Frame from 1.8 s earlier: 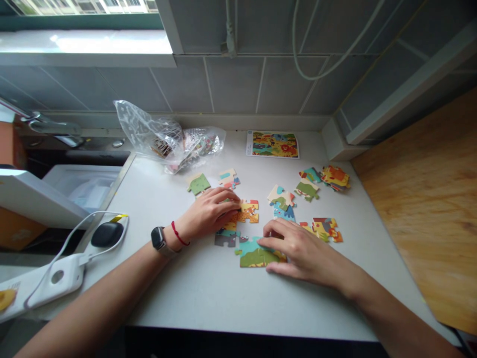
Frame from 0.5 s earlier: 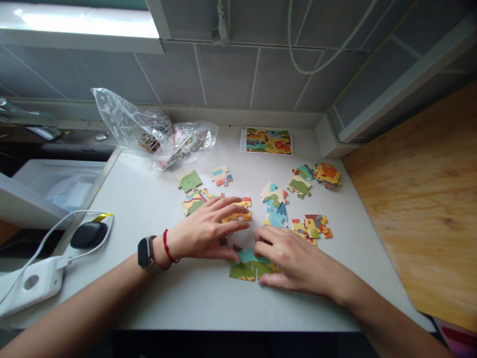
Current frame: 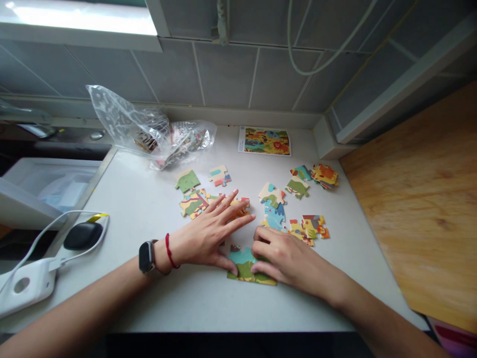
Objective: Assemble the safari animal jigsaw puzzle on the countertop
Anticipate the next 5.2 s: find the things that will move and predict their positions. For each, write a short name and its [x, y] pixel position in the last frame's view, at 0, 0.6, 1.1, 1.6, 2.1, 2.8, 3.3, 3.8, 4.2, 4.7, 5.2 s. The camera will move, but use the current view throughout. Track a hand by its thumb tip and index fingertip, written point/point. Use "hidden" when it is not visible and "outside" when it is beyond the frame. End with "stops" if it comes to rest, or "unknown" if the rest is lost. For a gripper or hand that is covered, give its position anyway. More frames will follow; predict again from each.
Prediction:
teal corner puzzle piece with red leaves: [301, 174] [301, 174] [301, 174] [301, 174] [301, 174] [310, 174] [311, 175] [312, 164] [202, 272] [202, 258] [205, 264]
left hand: [238, 271]/[254, 217] [238, 272]/[253, 216] [238, 272]/[253, 214] [238, 237]/[246, 209] [226, 207]/[234, 201] [225, 204]/[231, 203] [226, 206]/[231, 205] [224, 203]/[231, 204] [222, 200]/[229, 203] [222, 200]/[230, 204] [225, 203]/[231, 203]
right hand: [253, 267]/[259, 262] [251, 264]/[257, 258] [254, 248]/[267, 250] [307, 181]/[305, 173] [303, 180]/[298, 177] [294, 174]/[304, 171] [309, 187]/[309, 174] [310, 150]/[313, 149] [209, 247]/[210, 241] [210, 283]/[204, 256] [217, 283]/[204, 262]

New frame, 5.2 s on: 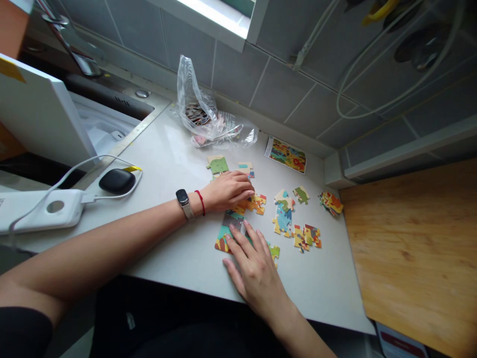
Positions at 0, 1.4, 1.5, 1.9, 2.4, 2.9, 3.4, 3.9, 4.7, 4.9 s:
green bush and crocodile puzzle piece: [274, 254] [264, 259] [265, 260] [263, 254] [262, 253] [266, 254] stops
cream puzzle piece with small green tree: [283, 199] [283, 199] [283, 199] [283, 199] [283, 199] [283, 199] [283, 199] [283, 199] [264, 206] [262, 209]
left hand: [255, 193]/[253, 196] [236, 227]/[255, 198] [236, 227]/[255, 199] [236, 228]/[254, 200] [235, 228]/[254, 200] [234, 231]/[254, 200] [241, 189]/[252, 195] [245, 188]/[252, 193] [255, 209]/[262, 208] [257, 206]/[262, 208]
right hand: [230, 258]/[222, 238] [248, 257]/[246, 240] [248, 257]/[246, 241] [246, 257]/[239, 247] [255, 265]/[246, 248] [294, 262]/[288, 252] [284, 212]/[278, 204] [286, 207]/[288, 194] [276, 218]/[275, 205] [271, 222]/[271, 203]

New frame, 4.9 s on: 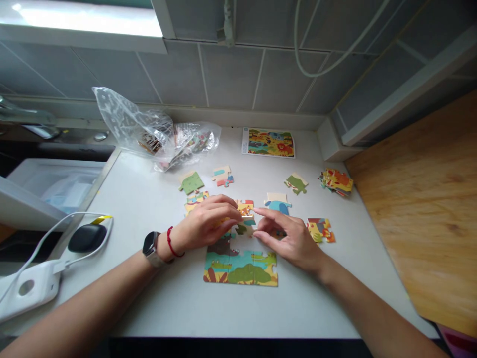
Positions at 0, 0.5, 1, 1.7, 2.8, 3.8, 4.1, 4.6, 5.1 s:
cream puzzle piece with small green tree: [245, 220] [244, 226] [242, 234] [291, 184] [260, 193] [243, 191] stops
left hand: [236, 221]/[241, 222] [230, 211]/[240, 210] [217, 206]/[236, 207] [215, 204]/[234, 205] [221, 204]/[234, 204] [232, 211]/[239, 198] [220, 195]/[225, 185] [215, 191]/[221, 188] [212, 187]/[213, 188]
right hand: [258, 233]/[250, 212] [253, 237]/[249, 232] [252, 242]/[249, 244] [294, 199]/[296, 198] [264, 202]/[266, 201] [252, 198]/[248, 196] [266, 203]/[262, 202] [267, 207]/[262, 207] [272, 204]/[267, 204]

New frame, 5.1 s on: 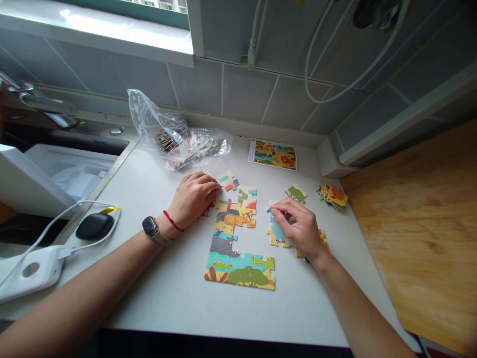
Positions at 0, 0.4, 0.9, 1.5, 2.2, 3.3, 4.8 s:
cream puzzle piece with blue cloud and pink patch: [227, 182] [228, 182] [228, 183] [228, 184] [254, 215] [260, 209] [261, 208]
left hand: [219, 189]/[219, 191] [220, 187]/[217, 187] [220, 187]/[218, 186] [217, 186]/[218, 184] [241, 214]/[244, 217] [246, 231]/[252, 223] [246, 234]/[252, 223]
right hand: [275, 210]/[270, 210] [290, 201]/[285, 204] [284, 203]/[280, 205] [284, 203]/[280, 206] [280, 209]/[272, 202] [265, 221]/[261, 204] [265, 217]/[262, 201]

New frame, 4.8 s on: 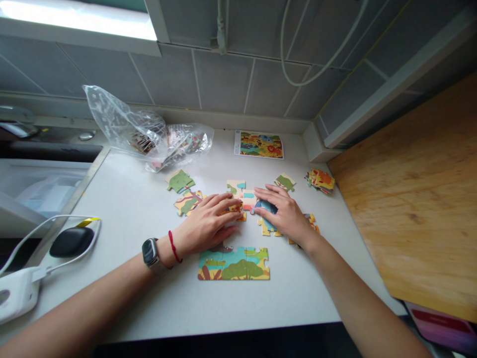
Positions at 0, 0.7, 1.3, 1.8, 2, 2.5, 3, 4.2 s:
blue elephant puzzle section: [266, 211] [272, 213] [275, 213] [277, 215] [277, 215] [277, 215] [277, 215] [274, 211]
green treetop puzzle piece with cream edge: [285, 183] [285, 183] [285, 183] [284, 182] [285, 183] [280, 181] [257, 215] [278, 182]
right hand: [255, 209]/[251, 194] [260, 210]/[254, 194] [265, 208]/[259, 199] [283, 192]/[283, 181] [285, 190]/[286, 179] [281, 192]/[281, 183] [265, 224]/[257, 213] [264, 214]/[260, 194]

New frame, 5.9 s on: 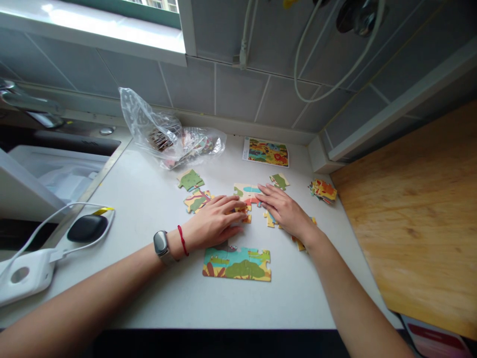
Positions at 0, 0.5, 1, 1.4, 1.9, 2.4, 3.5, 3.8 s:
green treetop puzzle piece with cream edge: [279, 181] [279, 181] [279, 181] [279, 181] [279, 181] [285, 182] [311, 181] [316, 188]
yellow and orange animal puzzle section: [304, 237] [310, 227] [306, 233] stops
left hand: [242, 229]/[247, 219] [242, 229]/[246, 219] [241, 228]/[247, 219] [241, 228]/[247, 219] [241, 228]/[247, 219] [241, 228]/[247, 219] [236, 216]/[246, 210] [235, 211]/[243, 209]
right hand: [262, 203]/[252, 196] [268, 208]/[252, 197] [263, 205]/[254, 194] [292, 190]/[288, 182] [292, 192]/[291, 191] [293, 189]/[292, 190] [296, 188]/[303, 189] [301, 185]/[304, 181]

